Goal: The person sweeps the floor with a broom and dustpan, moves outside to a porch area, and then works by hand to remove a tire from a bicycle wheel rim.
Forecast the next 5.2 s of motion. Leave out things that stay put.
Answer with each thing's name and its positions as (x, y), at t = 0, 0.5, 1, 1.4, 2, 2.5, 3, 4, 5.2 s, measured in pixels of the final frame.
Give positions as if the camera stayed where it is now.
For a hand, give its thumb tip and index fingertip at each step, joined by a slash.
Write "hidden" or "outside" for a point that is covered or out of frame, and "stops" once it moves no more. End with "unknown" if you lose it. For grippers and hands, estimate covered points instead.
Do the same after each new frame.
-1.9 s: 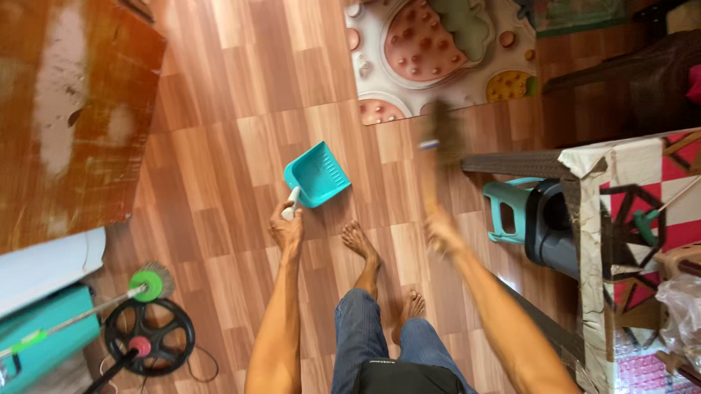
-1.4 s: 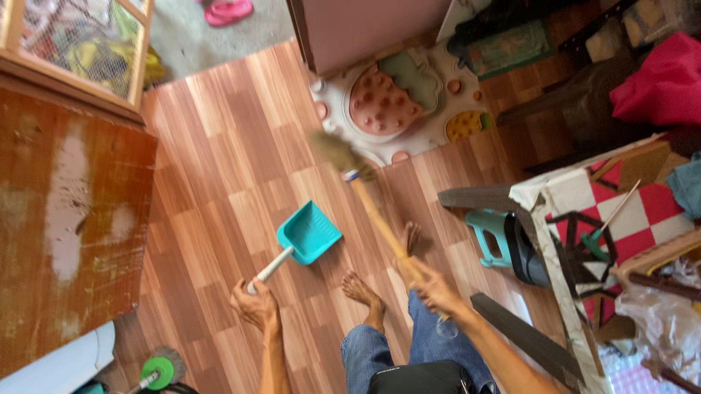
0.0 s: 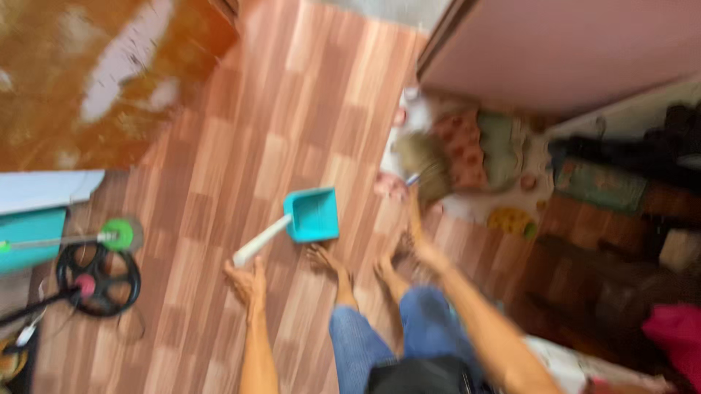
teal dustpan with white handle: (309, 216) (279, 233) (237, 235) (221, 162) (208, 87) (185, 90) (162, 110) (100, 196) (146, 272)
grass broom with wooden handle: (414, 182) (416, 167) (258, 224) (310, 78) (295, 53) outside (218, 71) (186, 87) (151, 234)
left hand: (262, 260)/(229, 261) (236, 262)/(228, 254) (222, 262)/(217, 255) (201, 205)/(196, 198) (205, 130)/(201, 127) (163, 149)/(159, 147) (155, 169)/(150, 164) (98, 230)/(94, 229) (163, 309)/(159, 309)
right hand: (431, 239)/(428, 235) (447, 240)/(447, 222) (335, 291)/(328, 268) (378, 189)/(377, 166) (332, 113)/(335, 117) (332, 47)/(331, 44) (311, 85)/(302, 82) (223, 116)/(230, 128) (221, 214)/(214, 204)

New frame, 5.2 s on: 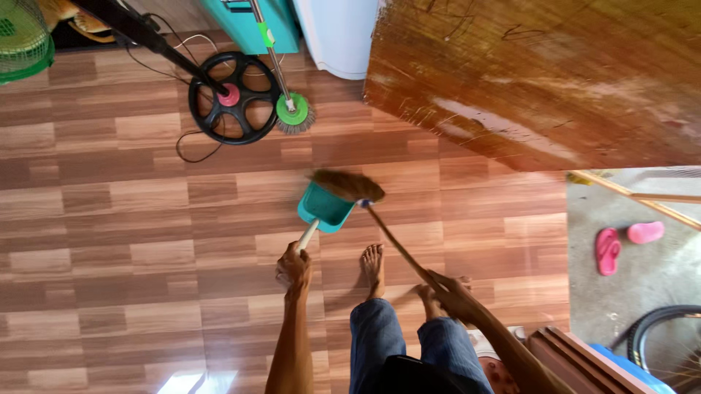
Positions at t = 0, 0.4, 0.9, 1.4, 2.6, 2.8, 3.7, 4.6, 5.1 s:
teal dustpan with white handle: (324, 208) (333, 235) (349, 252) (343, 270) (230, 291) (206, 296) (189, 330) (408, 298) (635, 301)
grass broom with wooden handle: (367, 205) (415, 223) (467, 269) (390, 299) (339, 239) (282, 269) (212, 336) (509, 352) (668, 379)
left hand: (304, 251)/(298, 244) (308, 271)/(301, 261) (305, 284)/(302, 271) (309, 293)/(307, 284) (174, 333)/(174, 321) (172, 336)/(170, 326) (161, 371)/(156, 361) (309, 322)/(316, 313) (532, 290)/(531, 280)
right hand: (431, 292)/(427, 268) (431, 286)/(428, 269) outside/(485, 375) (410, 361)/(406, 370) (360, 329)/(361, 314) (313, 326)/(312, 317) outside outside outside

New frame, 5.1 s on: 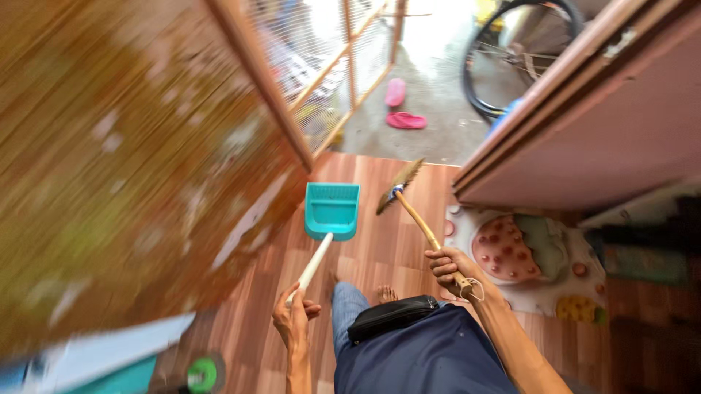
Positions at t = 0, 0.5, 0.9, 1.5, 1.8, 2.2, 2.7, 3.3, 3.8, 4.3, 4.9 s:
teal dustpan with white handle: (331, 213) (381, 75) (430, 12) outside outside outside outside outside outside outside outside
grass broom with wooden handle: (399, 195) (421, 112) (438, 59) outside outside outside outside outside outside outside outside
left hand: (298, 290)/(299, 283) (316, 131)/(317, 130) (355, 54)/(356, 58) outside outside outside outside outside outside outside outside
right hand: (435, 252)/(430, 253) (427, 165)/(422, 166) (436, 118)/(428, 122) (498, 37)/(494, 49) (496, 20)/(493, 28) outside outside outside outside outside outside

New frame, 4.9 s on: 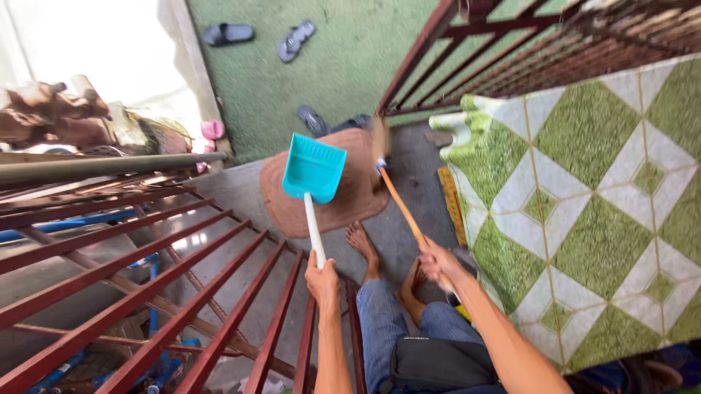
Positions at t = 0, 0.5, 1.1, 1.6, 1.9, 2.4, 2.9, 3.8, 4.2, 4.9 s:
teal dustpan with white handle: (313, 171) (245, 186) (207, 192) (199, 208) (172, 221) (278, 294) (240, 349) outside outside outside
grass broom with wooden handle: (382, 169) (301, 176) (312, 169) (299, 253) (278, 183) (332, 276) (308, 328) (255, 368) (262, 380) (279, 368)
red metal barred gate: (186, 285) (186, 285) (186, 285) (186, 285) (186, 285) outside outside outside (103, 384) (139, 381)
left hand: (331, 261)/(311, 251) (289, 269)/(269, 263) (293, 284)/(275, 280) (298, 304)/(284, 298) (302, 325)/(284, 317) (334, 378)/(318, 357) outside outside outside outside
right hand: (423, 247)/(418, 236) (376, 229)/(369, 218) (361, 169)/(356, 169) (342, 207)/(342, 206) (314, 195)/(310, 191) (369, 257)/(370, 251) (364, 307)/(366, 303) (305, 355)/(308, 355) (308, 376)/(314, 375) (329, 352)/(330, 352)

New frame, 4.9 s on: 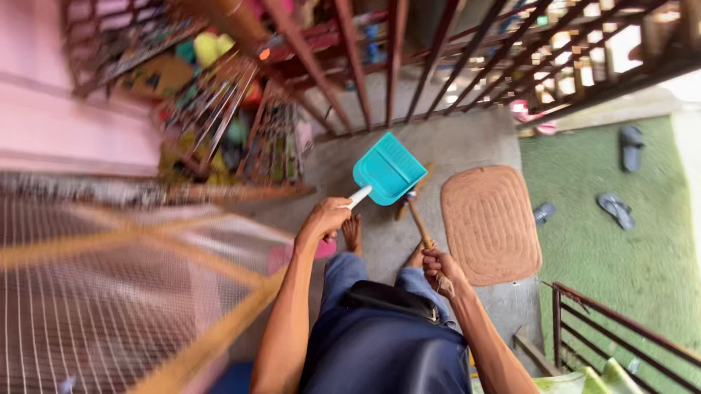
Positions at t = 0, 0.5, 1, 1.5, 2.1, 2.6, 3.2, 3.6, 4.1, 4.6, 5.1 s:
teal dustpan with white handle: (388, 171) (347, 233) (379, 212) (408, 197) (379, 245) (363, 293) (341, 293) (315, 319) (272, 374) (250, 391) (231, 386)
grass broom with wooden handle: (411, 199) (352, 185) (472, 150) (425, 158) (500, 177) (326, 264) (279, 275) (256, 320) (220, 360) (207, 357) (193, 345)
left hand: (345, 214)/(350, 201) (356, 292)/(348, 280) (376, 280)/(370, 266) (378, 274)/(374, 258) (381, 300)/(369, 291) (392, 338)/(386, 327) (386, 322)/(378, 319) (366, 345)/(360, 340) outside/(305, 390) outside outside
right hand: (427, 250)/(428, 251) (397, 247)/(400, 249) (486, 186)/(494, 188) (483, 224)/(482, 220) (510, 221)/(509, 222) (401, 258)/(411, 261) (335, 271)/(337, 268) (301, 302)/(302, 295) (259, 335)/(261, 334) (244, 342)/(245, 337) (216, 328)/(216, 327)

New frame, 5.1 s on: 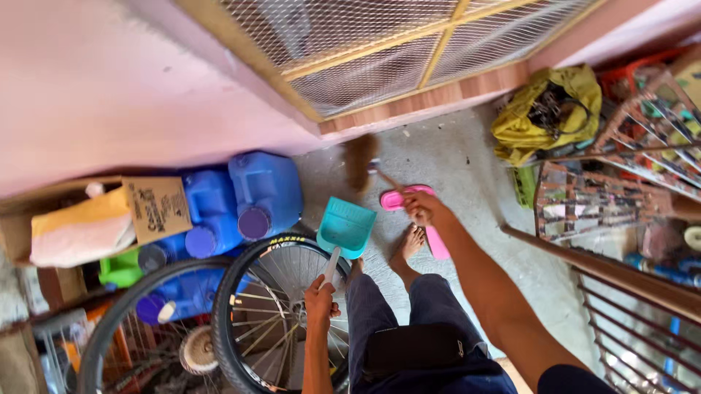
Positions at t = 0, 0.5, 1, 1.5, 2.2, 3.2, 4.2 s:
teal dustpan with white handle: (345, 230) (373, 177) (402, 163) (419, 167) (471, 151) (457, 149) (352, 199)
grass broom with wooden handle: (375, 167) (449, 166) (464, 159) (484, 174) (510, 266) (497, 190) (442, 175)
left hand: (330, 289)/(322, 277) (320, 232)/(321, 217) (334, 188)/(342, 176) (324, 170)/(333, 158) (439, 143)/(439, 137) (419, 151)/(418, 142) (323, 219)/(319, 214)
right hand: (400, 194)/(406, 198) (475, 231)/(476, 241) (448, 219)/(452, 224) (470, 223)/(472, 221) (465, 285)/(464, 280) (460, 296)/(471, 279) (444, 237)/(443, 232)

